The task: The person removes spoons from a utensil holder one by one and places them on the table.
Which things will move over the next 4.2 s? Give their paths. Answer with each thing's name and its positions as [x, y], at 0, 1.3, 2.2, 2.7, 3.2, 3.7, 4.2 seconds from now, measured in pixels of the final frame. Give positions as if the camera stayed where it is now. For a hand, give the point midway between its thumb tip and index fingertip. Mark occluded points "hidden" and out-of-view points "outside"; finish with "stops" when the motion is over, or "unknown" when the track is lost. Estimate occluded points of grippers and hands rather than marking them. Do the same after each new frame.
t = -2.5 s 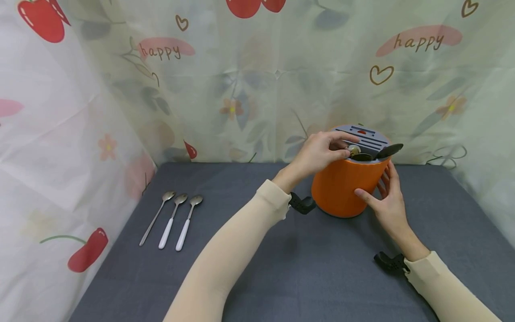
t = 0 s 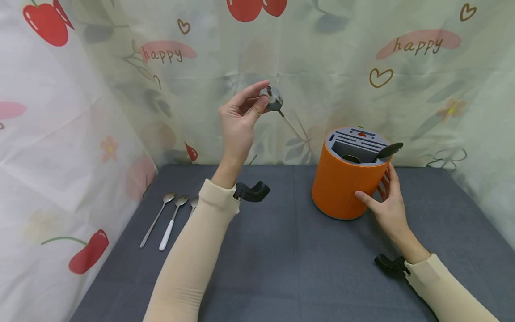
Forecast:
silver spoon with cream handle: [283, 116] [228, 159] [216, 197] [214, 212] [208, 219] [210, 220] [212, 224]
left hand: [268, 95] [225, 128] [225, 163] [226, 178] [222, 187] [220, 190] [222, 194]

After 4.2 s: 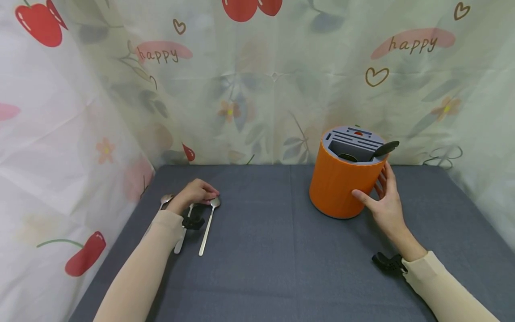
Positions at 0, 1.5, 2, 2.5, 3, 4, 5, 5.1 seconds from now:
gold spoon with dark green handle: [348, 158] [348, 158] [348, 158] [348, 158] [348, 158] [348, 158] [342, 148] [342, 149]
left hand: [219, 194] [217, 191] [231, 173] [249, 160] [281, 151] [341, 147] [352, 147] [353, 147]

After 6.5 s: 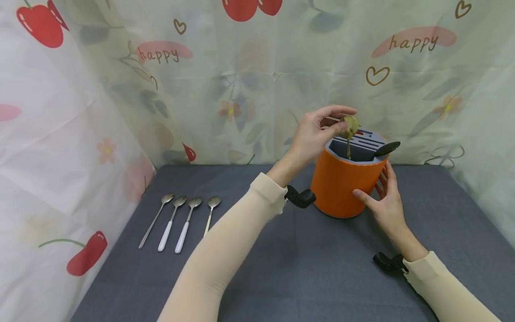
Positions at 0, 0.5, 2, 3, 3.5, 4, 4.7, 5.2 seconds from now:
gold spoon with dark green handle: [349, 147] [329, 124] [241, 157] [229, 205] [230, 213] [230, 219] [229, 221] [227, 224]
left hand: [348, 120] [315, 94] [241, 126] [240, 170] [239, 179] [238, 187] [237, 191] [236, 193]

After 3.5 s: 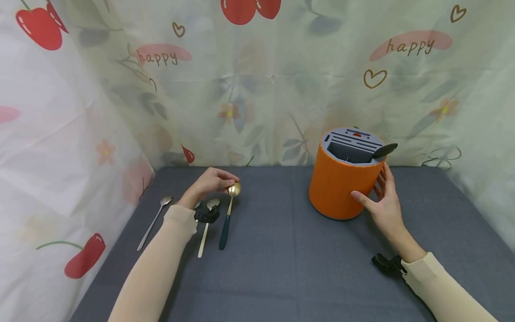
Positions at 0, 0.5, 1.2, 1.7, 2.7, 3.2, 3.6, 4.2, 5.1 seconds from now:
gold spoon with dark green handle: [229, 215] [228, 220] [227, 222] [225, 225] stops
left hand: [238, 181] [237, 189] [235, 192] [234, 195] [238, 185] [242, 168] [250, 160] [265, 150] [292, 137]

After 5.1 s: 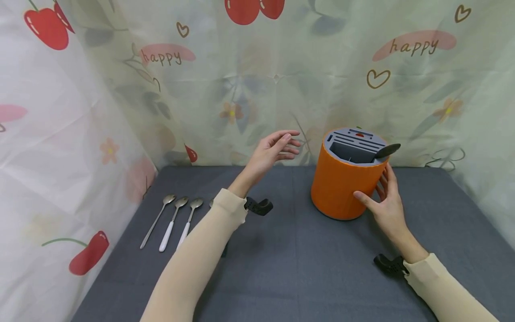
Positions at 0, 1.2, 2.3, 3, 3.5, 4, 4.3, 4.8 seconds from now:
black spoon: [382, 154] [382, 154] [382, 154] [384, 155] [382, 156] [377, 150] [369, 137] [345, 119]
left hand: [294, 136] [335, 129] [387, 140] [391, 145] [388, 144] [382, 131] [372, 114] [335, 91]

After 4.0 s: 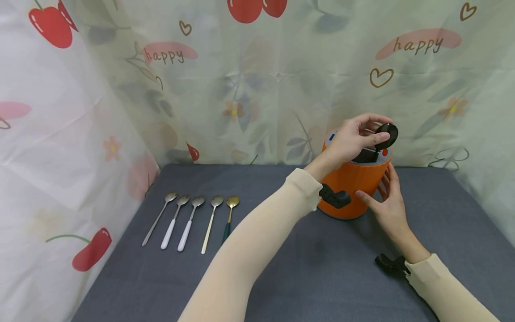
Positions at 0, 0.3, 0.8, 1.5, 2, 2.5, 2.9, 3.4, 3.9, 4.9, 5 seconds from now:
black spoon: [380, 149] [371, 137] [348, 118] [299, 125] [275, 160] [258, 190] [252, 202] [250, 208] [247, 217] [255, 219] [255, 220]
left hand: [385, 131] [375, 113] [337, 90] [290, 95] [274, 128] [263, 151] [258, 163] [255, 170] [253, 180] [259, 183] [259, 185]

